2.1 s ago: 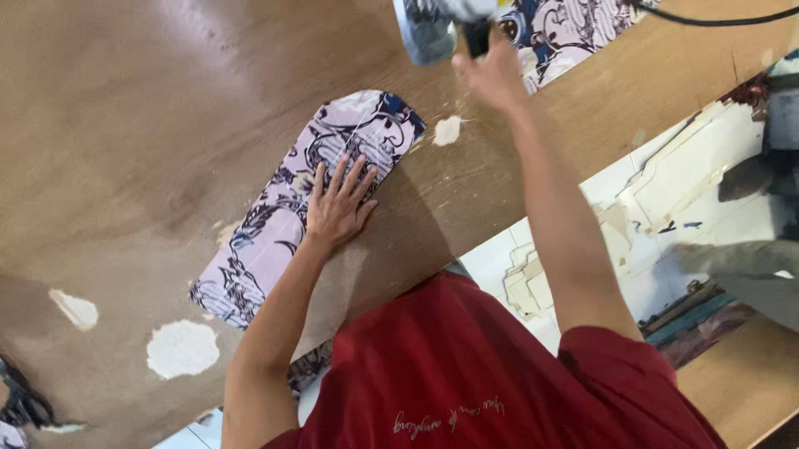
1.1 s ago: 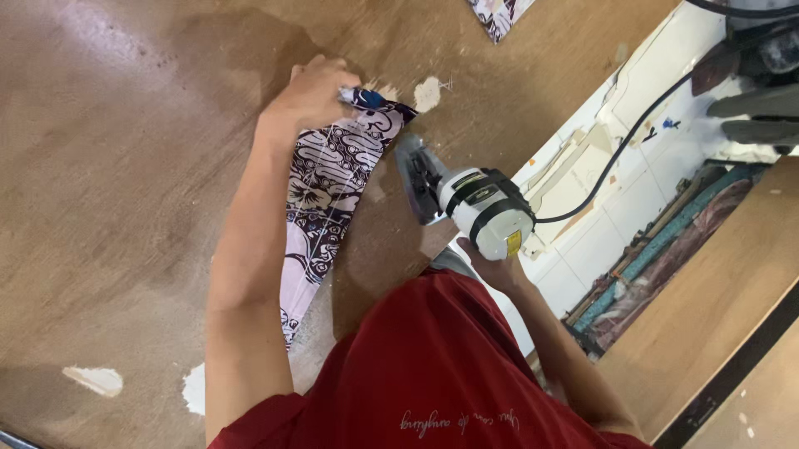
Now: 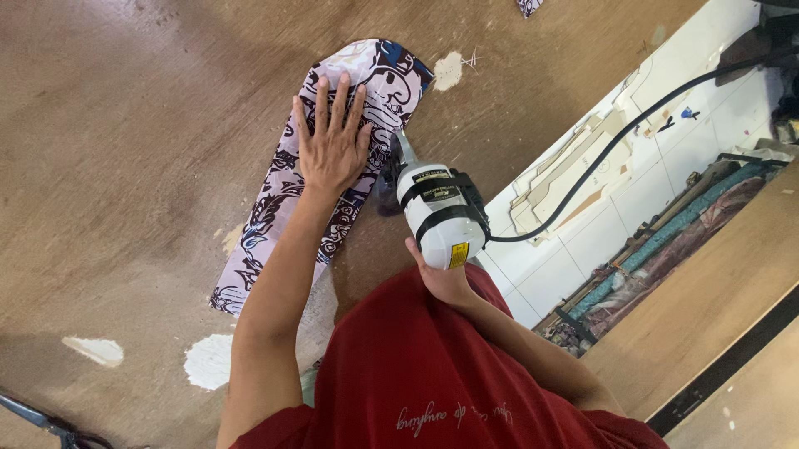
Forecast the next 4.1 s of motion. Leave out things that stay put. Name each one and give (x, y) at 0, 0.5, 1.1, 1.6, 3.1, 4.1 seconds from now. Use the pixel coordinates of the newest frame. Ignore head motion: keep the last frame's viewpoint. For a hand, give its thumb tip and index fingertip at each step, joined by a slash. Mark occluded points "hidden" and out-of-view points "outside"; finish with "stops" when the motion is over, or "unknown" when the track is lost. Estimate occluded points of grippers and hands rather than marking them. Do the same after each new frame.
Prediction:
white electric fabric cutter: (436, 207) (435, 160) (436, 14) (503, 151) (404, 241) (343, 249)
long pink batik fabric stack: (317, 176) (317, 181) (307, 169) (340, 167) (326, 206) (305, 223)
left hand: (369, 127)/(362, 88) (369, 128)/(359, 87) (353, 115)/(349, 86) (306, 313)/(292, 307) (280, 304)/(291, 303) (285, 301)/(298, 302)
right hand: (408, 246)/(413, 240) (408, 208)/(408, 211) (403, 87)/(414, 95) (501, 199)/(500, 187) (443, 266)/(424, 256) (384, 276)/(371, 266)

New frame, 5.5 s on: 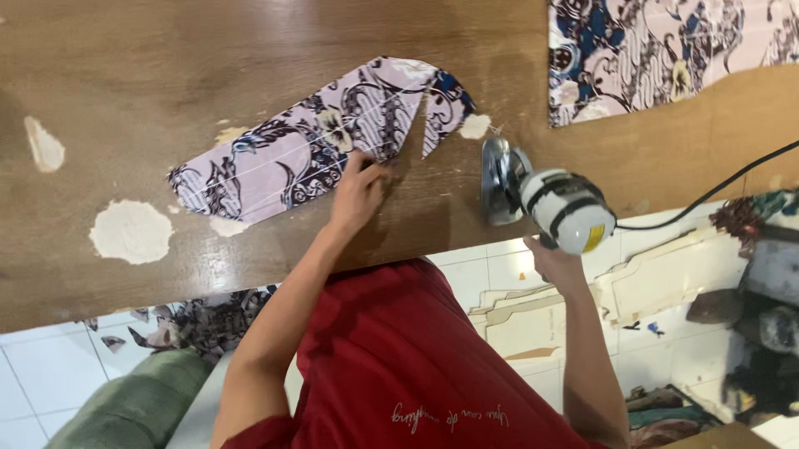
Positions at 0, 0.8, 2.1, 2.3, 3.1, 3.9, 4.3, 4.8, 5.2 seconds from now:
white electric fabric cutter: (552, 203) (561, 155) (485, 190) (481, 191) (437, 216) (437, 220) (440, 227) (433, 223) (427, 232)
long pink batik fabric stack: (312, 143) (312, 143) (286, 80) (288, 61) (287, 64) (282, 99) (285, 103) (290, 98) (292, 82)
triangular blue batik offcut: (444, 112) (366, 219) hidden hidden hidden hidden hidden hidden hidden
left hand: (378, 179)/(387, 171) (351, 259)/(355, 243) (339, 122)/(334, 89) (339, 105)/(332, 75) (284, 176)/(279, 169) (289, 177)/(284, 141) (298, 183)/(288, 146) stops
right hand: (526, 241)/(536, 251) (527, 194)/(537, 205) (451, 225)/(457, 240) (448, 224)/(458, 241) (458, 247)/(454, 223) (454, 250)/(447, 232) (453, 254)/(447, 236) (446, 252)/(440, 236) (432, 269)/(427, 252)

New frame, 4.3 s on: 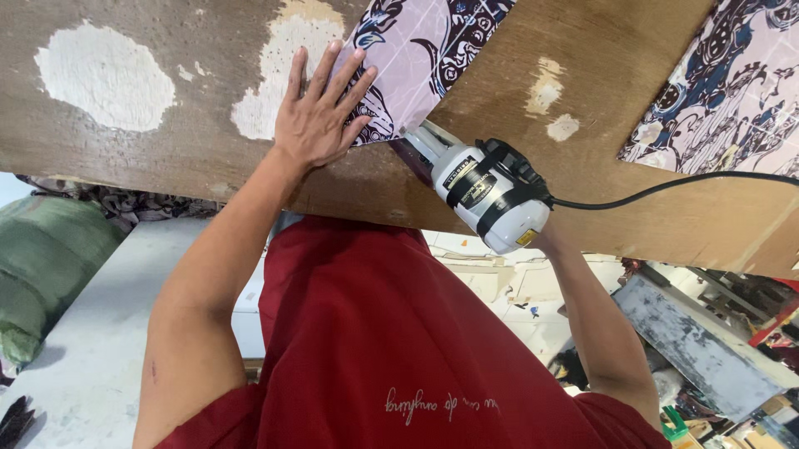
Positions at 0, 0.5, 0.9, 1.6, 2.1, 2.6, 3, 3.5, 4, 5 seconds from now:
white electric fabric cutter: (483, 192) (478, 187) (468, 194) (429, 205) (418, 187) (455, 127) (491, 78) (535, 18) outside (525, 212)
long pink batik fabric stack: (431, 31) (439, 27) (447, 9) outside outside outside outside outside outside (440, 1)
left hand: (370, 119)/(373, 69) (375, 120)/(379, 68) (375, 116)/(378, 64) (377, 113)/(374, 65) (371, 112)/(372, 67) (374, 103)/(375, 57) (375, 103)/(375, 57) (374, 102)/(373, 58) (374, 104)/(373, 59) (426, 136)/(442, 106)
right hand: (490, 224)/(487, 204) (485, 221)/(481, 202) (465, 233)/(462, 215) (405, 243)/(406, 228) (374, 211)/(378, 216) (401, 146)/(404, 157) (425, 96)/(423, 112) (463, 39)/(479, 48) (467, 22)/(470, 41) (491, 231)/(498, 230)

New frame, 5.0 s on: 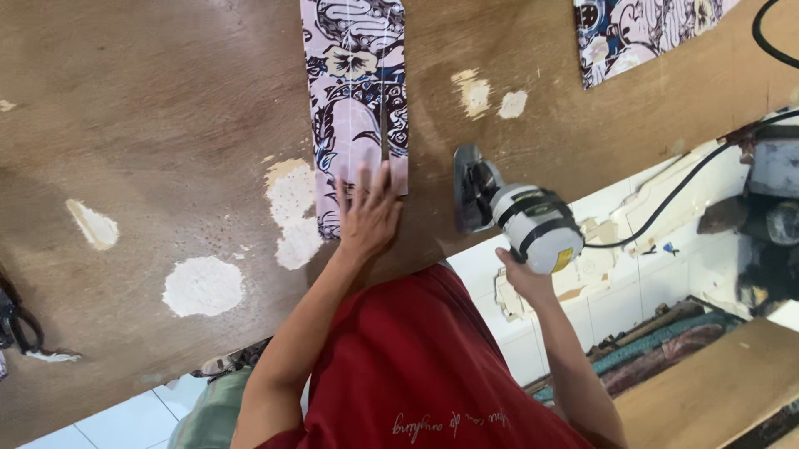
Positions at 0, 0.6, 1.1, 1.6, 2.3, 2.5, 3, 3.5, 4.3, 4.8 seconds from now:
white electric fabric cutter: (524, 220) (562, 186) (553, 196) (550, 200) (510, 218) (493, 219) (490, 211) (496, 194) (521, 179) (534, 147)
long pink batik fabric stack: (356, 100) (333, 87) (329, 100) (359, 112) (358, 97) (365, 91) (364, 96) (361, 94) (367, 86) (385, 69)
left hand: (393, 200)/(394, 173) (334, 200)/(332, 169) (387, 13)/outside (441, 124)/(444, 103) (426, 139)/(430, 129) (428, 134)/(425, 102) (423, 134)/(416, 98) (420, 134)/(415, 98) (425, 132)/(421, 95) (425, 150)/(419, 119)
right hand: (497, 249)/(506, 245) (542, 220)/(548, 214) (529, 224)/(535, 227) (528, 231)/(534, 222) (507, 247)/(509, 242) (483, 256)/(483, 252) (465, 241)/(465, 240) (467, 218)/(472, 222) (535, 226)/(530, 197) (564, 182)/(553, 159)

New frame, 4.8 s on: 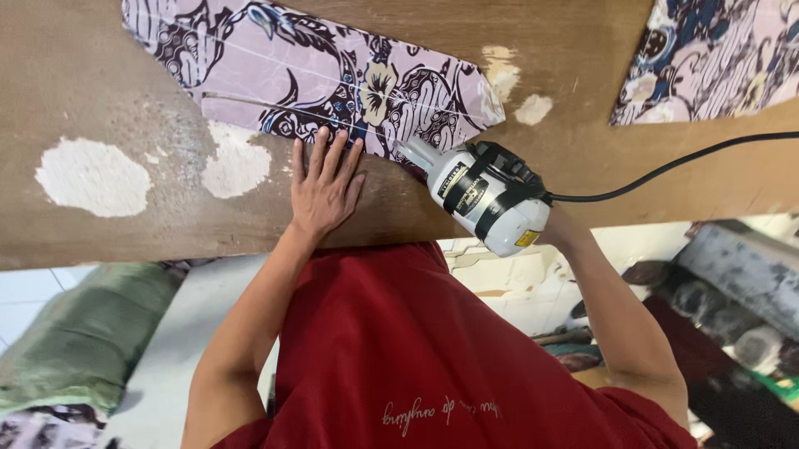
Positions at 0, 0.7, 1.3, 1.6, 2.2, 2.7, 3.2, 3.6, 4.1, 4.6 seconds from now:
white electric fabric cutter: (483, 193) (455, 173) (553, 237) (563, 221) (570, 215) (559, 198) (532, 216) (503, 223) (486, 227) (484, 227)
long pink batik fabric stack: (325, 77) (337, 73) (334, 81) (334, 81) (334, 81) (274, 36) (285, 16) (289, 27) (325, 49) (333, 57)
narrow batik fabric strip: hidden (310, 130) (308, 153) (241, 280) hidden hidden hidden hidden hidden hidden
left hand: (360, 175)/(358, 140) (360, 179)/(352, 154) (352, 186)/(349, 174) (245, 307)/(245, 292) (219, 133)/(184, 121) outside (369, 133)/(366, 119) (359, 135)/(368, 128) (380, 153)/(380, 105) (383, 159)/(386, 110)
right hand: (504, 236)/(498, 211) (483, 221)/(475, 201) (552, 269)/(551, 257) (539, 251)/(545, 241) (532, 243)/(538, 253) (521, 232)/(530, 242) (538, 240)/(532, 223) (528, 234)/(517, 226) (502, 262)/(493, 236) (487, 274)/(485, 243)

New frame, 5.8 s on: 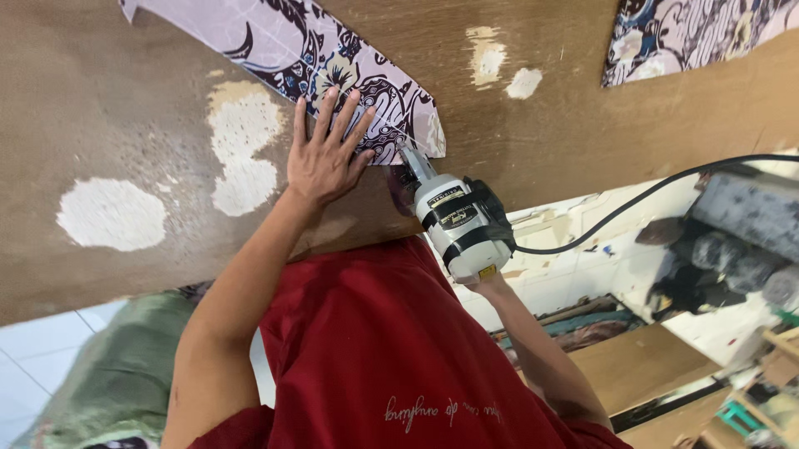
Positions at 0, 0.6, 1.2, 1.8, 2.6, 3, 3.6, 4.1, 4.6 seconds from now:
white electric fabric cutter: (457, 222) (434, 222) (439, 193) (500, 140) (547, 204) (547, 209) (535, 179) (528, 149) (531, 142)
long pink batik fabric stack: (290, 52) (268, 42) (267, 44) (288, 31) (386, 42) (394, 44) (398, 37) (407, 32) (417, 31)
left hand: (374, 154)/(372, 109) (375, 143)/(371, 102) (374, 147)/(370, 105) (396, 143)/(389, 96) (446, 160)/(428, 108) (448, 161)/(434, 109) (454, 161)/(432, 105) (457, 154)/(428, 99) outside
right hand: (464, 249)/(457, 237) (392, 244)/(397, 244) (382, 210)/(388, 229) (461, 185)/(470, 185) (579, 229)/(557, 217) (555, 252)/(550, 223) (532, 224)/(529, 200) (519, 190)/(513, 174) (510, 182)/(503, 167)

